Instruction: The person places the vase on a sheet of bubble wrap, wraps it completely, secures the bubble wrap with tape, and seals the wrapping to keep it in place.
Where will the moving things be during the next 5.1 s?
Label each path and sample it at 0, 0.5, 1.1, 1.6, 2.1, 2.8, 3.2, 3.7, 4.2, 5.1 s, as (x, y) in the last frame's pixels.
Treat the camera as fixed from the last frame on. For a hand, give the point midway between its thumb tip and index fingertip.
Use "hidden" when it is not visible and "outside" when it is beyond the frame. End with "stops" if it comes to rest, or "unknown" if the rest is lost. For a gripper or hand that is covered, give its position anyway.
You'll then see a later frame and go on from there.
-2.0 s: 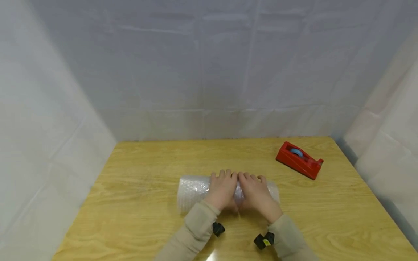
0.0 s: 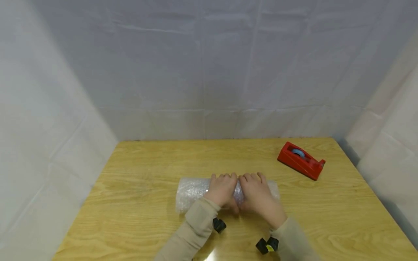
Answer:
left hand: (230, 195) (231, 192) (229, 191) (229, 190) (229, 188) (230, 193) (230, 190) (231, 190) (231, 178) (228, 182)

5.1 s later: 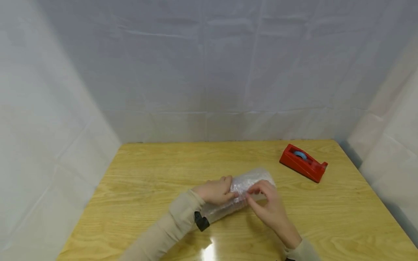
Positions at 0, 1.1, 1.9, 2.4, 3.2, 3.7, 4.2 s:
purple vase in bubble wrap: (232, 196) (228, 197) (229, 196) (226, 191) (223, 185) stops
left hand: (230, 184) (230, 180) (227, 174) (219, 168) (215, 164) stops
right hand: (238, 192) (236, 194) (237, 185) (232, 179) (227, 175) (227, 175) (235, 169)

